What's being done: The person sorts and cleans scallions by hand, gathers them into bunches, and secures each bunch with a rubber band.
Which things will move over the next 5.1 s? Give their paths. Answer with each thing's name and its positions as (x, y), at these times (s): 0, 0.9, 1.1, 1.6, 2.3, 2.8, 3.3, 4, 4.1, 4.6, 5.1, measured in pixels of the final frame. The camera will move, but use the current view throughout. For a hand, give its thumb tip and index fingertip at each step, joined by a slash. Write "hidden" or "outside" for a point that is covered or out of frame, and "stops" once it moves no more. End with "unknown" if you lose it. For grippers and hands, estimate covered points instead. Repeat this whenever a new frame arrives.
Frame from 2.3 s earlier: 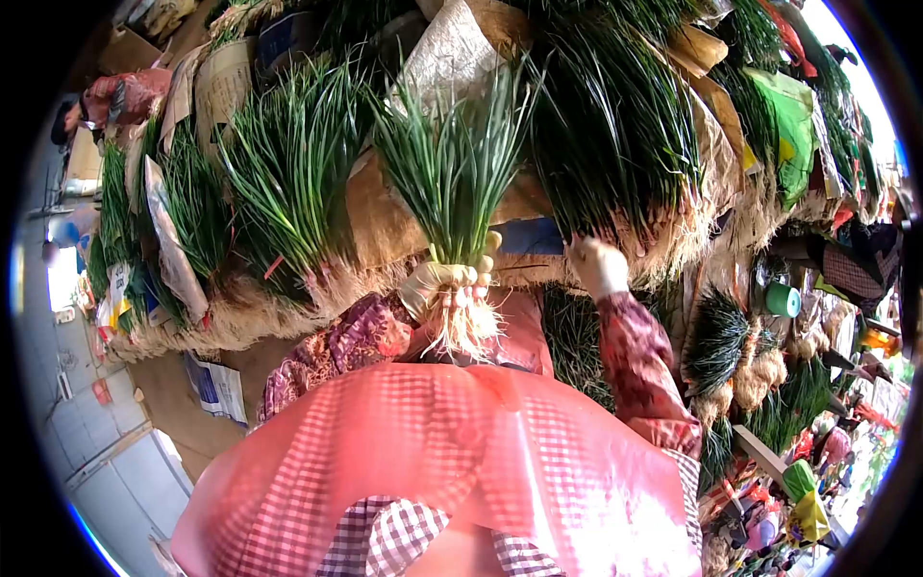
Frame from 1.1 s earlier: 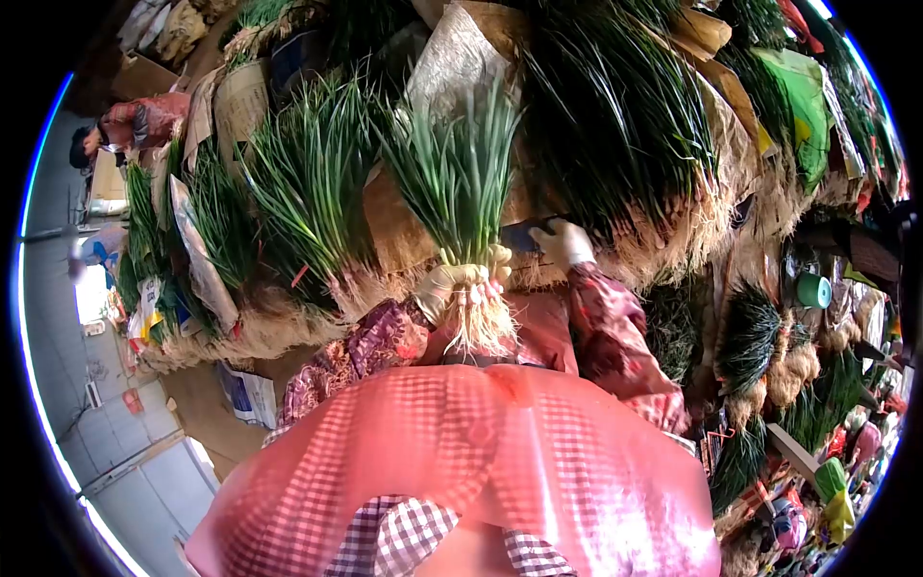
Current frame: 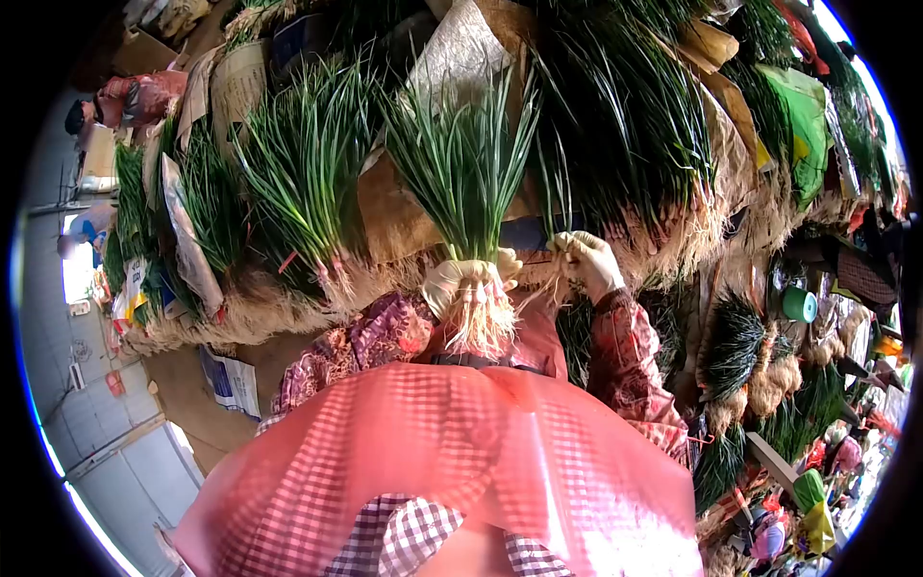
bunch of scallions: (467, 209) (470, 207) (460, 208) (463, 206) (493, 193) (484, 196) (464, 185) (506, 185) (507, 184) (484, 191) (457, 194)
single scallion: hidden hidden hidden (543, 198) (584, 166) hidden hidden hidden hidden hidden hidden
left hand: (487, 268)/(505, 258) (484, 273)/(502, 261) (478, 270)/(495, 256) (472, 274)/(494, 248) (516, 267)/(529, 253) (497, 269)/(510, 247) (481, 249)/(496, 220) (528, 255)/(533, 267) (529, 252)/(530, 268) (491, 259)/(513, 260) (467, 271)/(493, 263)
right hand: (564, 236)/(558, 236) (573, 275)/(580, 282) (589, 316)/(600, 313) (549, 251)/(558, 248) (570, 235)/(570, 234) (563, 242)/(560, 242) (628, 296)/(639, 295) (546, 219)/(547, 215) (543, 220)/(544, 215) (541, 233)/(537, 236) (582, 285)/(583, 283)

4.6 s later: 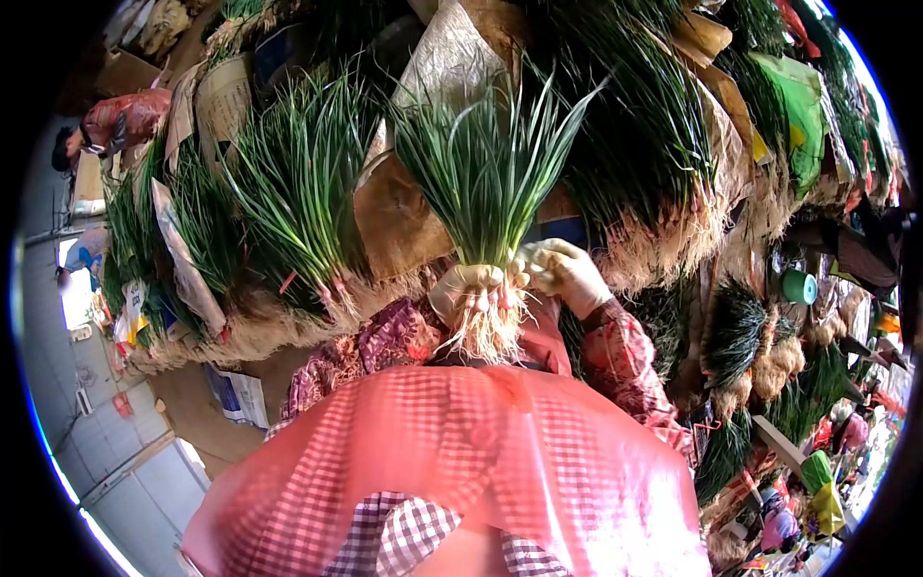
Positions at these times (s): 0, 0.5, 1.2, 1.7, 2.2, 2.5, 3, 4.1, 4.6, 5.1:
bunch of scallions: (486, 209) (460, 214) (278, 234) (292, 245) (304, 208) (315, 201) (278, 230) stops
brown and white paper sack: (407, 180) (407, 180) (407, 180) (440, 140) (546, 95) (542, 106) (448, 102) (426, 111) (381, 131) (374, 139)
left hand: (497, 277)/(519, 276) (474, 291)/(499, 280) (322, 261)/(336, 257) (305, 282)/(286, 274) (361, 233)/(311, 226) (352, 229)/(307, 224) (328, 247)/(289, 233) (309, 267)/(305, 256) (295, 286)/(284, 269) (307, 291)/(306, 286)
right hand: (545, 245)/(541, 248) (586, 292)/(587, 290) (394, 258)/(392, 246) (447, 229)/(439, 220) (605, 124)/(609, 116) (643, 143)/(646, 135) (438, 179)/(436, 162) (435, 191)/(439, 190) (409, 209)/(415, 208) (408, 209)/(412, 216)

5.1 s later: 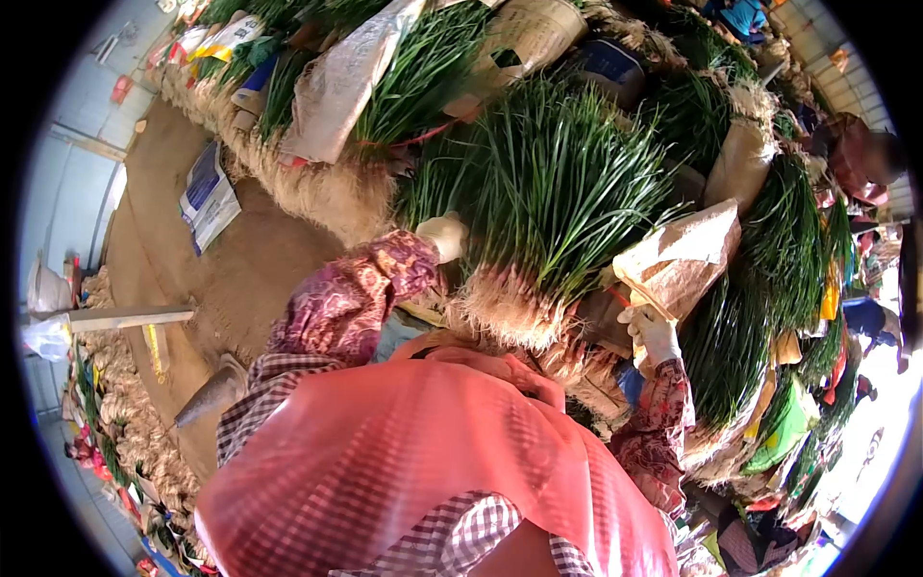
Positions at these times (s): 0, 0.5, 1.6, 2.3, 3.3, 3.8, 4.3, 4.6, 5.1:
bunch of scallions: (545, 209) (545, 209) (545, 209) (569, 203) (610, 248) (615, 250) (610, 244) (611, 240) (594, 214)
brown and white paper sack: (678, 264) (675, 266) (667, 277) (669, 288) stops
red tie band: hidden hidden hidden (541, 249) (592, 289) (587, 277) (535, 253) (631, 309) (597, 254)
left hand: (461, 245)/(458, 238) (476, 258)/(465, 261) (478, 228)/(468, 220) (533, 248)/(540, 251) (573, 288)/(578, 282) (567, 285)/(568, 280) (593, 285)/(563, 265) (589, 288)/(555, 271) (574, 269)/(578, 266)
right hand: (634, 311)/(626, 314) (614, 300)/(608, 310) (631, 269)/(623, 270) (572, 250)/(568, 262) (662, 313)/(658, 313) (602, 311)/(612, 309) (613, 310)/(612, 313) (626, 317)/(618, 316) (581, 269)/(575, 272)

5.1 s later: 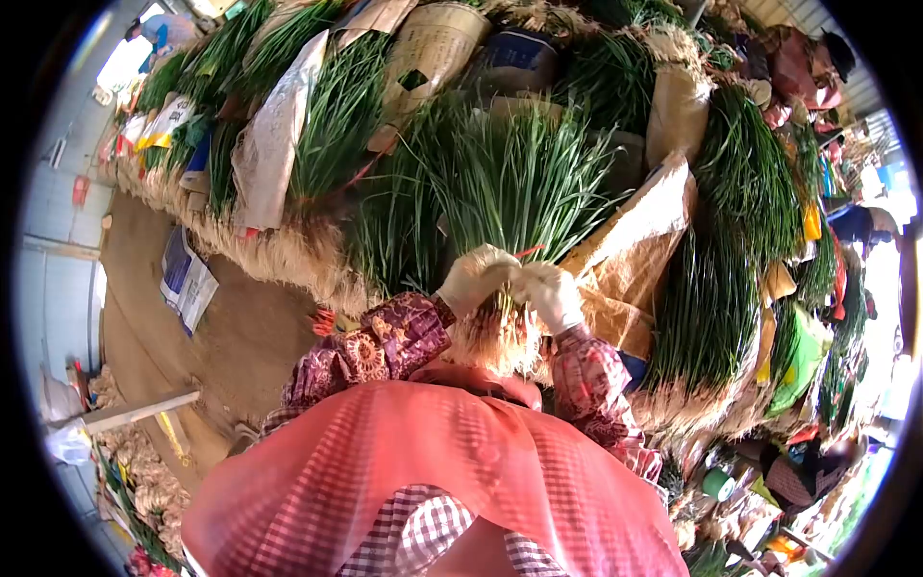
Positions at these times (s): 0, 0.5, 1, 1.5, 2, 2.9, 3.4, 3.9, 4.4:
bunch of scallions: (516, 213) (513, 214) (522, 212) (522, 207) (530, 212) (550, 226) (562, 213) (567, 209) (556, 210)
red tie band: (529, 252) (520, 262) (517, 274) (534, 258) (529, 276) (545, 271) hidden hidden hidden
left hand: (511, 274)/(514, 269) (504, 263)/(507, 262) (507, 273)/(508, 271) (521, 265)/(522, 266) (524, 291)/(530, 289) (538, 281)/(534, 273) (539, 292)/(538, 283) (542, 301)/(544, 292) (549, 310)/(551, 298)
right hand: (516, 272)/(512, 276) (523, 313)/(513, 321) (525, 282)/(528, 276) (500, 307)/(532, 275) (534, 282)/(542, 280) (478, 278)/(475, 279) (518, 280)/(518, 267) (519, 293)/(515, 266) (511, 296)/(515, 284)

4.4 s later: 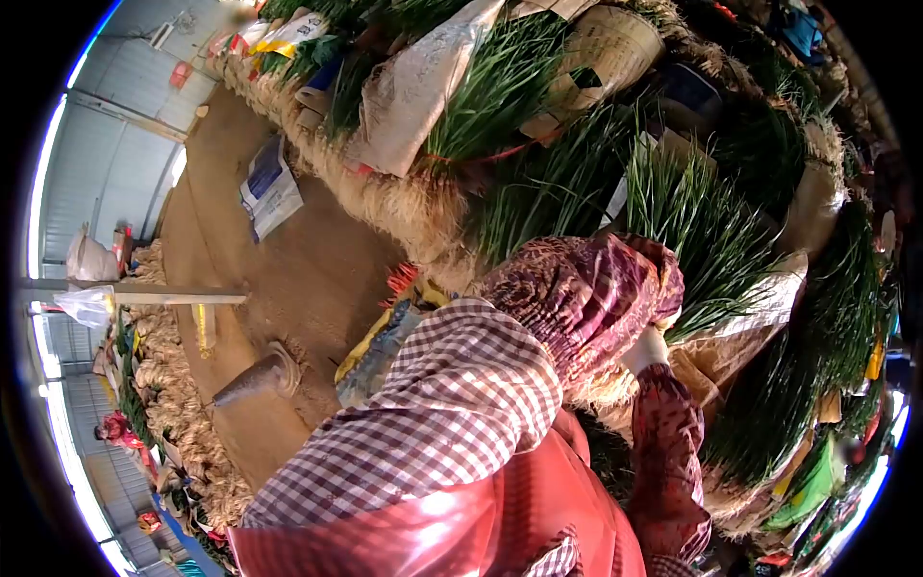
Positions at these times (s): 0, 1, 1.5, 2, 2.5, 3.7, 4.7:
red tie band: hidden hidden (658, 336) (652, 328) (651, 328) (653, 326) (643, 320)
left hand: (652, 359)/(656, 349) (646, 357)/(650, 346) (653, 337)/(649, 331) (657, 326)/(647, 323) (651, 331)/(642, 328) (643, 329)/(644, 317) (634, 327)/(641, 321)
right hand: (621, 332)/(626, 322) (630, 344)/(634, 333) (642, 350)/(644, 342) (649, 340)/(649, 335) (648, 338)/(655, 334) (660, 329)/(659, 329) (641, 333)/(647, 323)

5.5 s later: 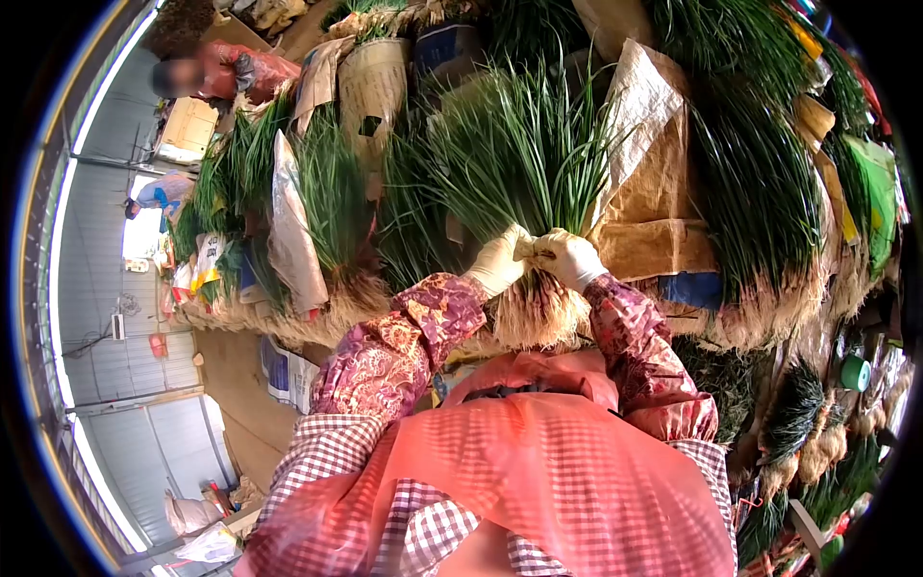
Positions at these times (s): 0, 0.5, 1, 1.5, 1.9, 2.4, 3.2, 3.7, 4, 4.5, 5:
bunch of scallions: (537, 185) (530, 191) (529, 190) (532, 192) (531, 190) (529, 194) (469, 211) (481, 207) (488, 202) (447, 199) (458, 210)
red tie band: (531, 247) (530, 250) (534, 251) (536, 255) (539, 248) (530, 262) (462, 273) (487, 271) (475, 268) (469, 270) (463, 272)
left hand: (529, 260)/(527, 244) (525, 261)/(519, 248) (531, 261)/(529, 244) (528, 260)/(528, 254) (528, 255)/(532, 243) (518, 271)/(522, 270) (528, 272)/(530, 268) (550, 270)/(552, 255) (532, 273)/(536, 276) (455, 288)/(440, 291) (463, 293)/(433, 273)
right hand: (538, 258)/(536, 245) (538, 254)/(535, 245) (540, 257)/(537, 244) (543, 256)/(541, 241) (540, 256)/(541, 246) (550, 261)/(553, 254) (472, 266)/(484, 268) (491, 260)/(505, 250) (479, 259)/(486, 264) (392, 285)/(402, 282) (468, 275)/(473, 262)

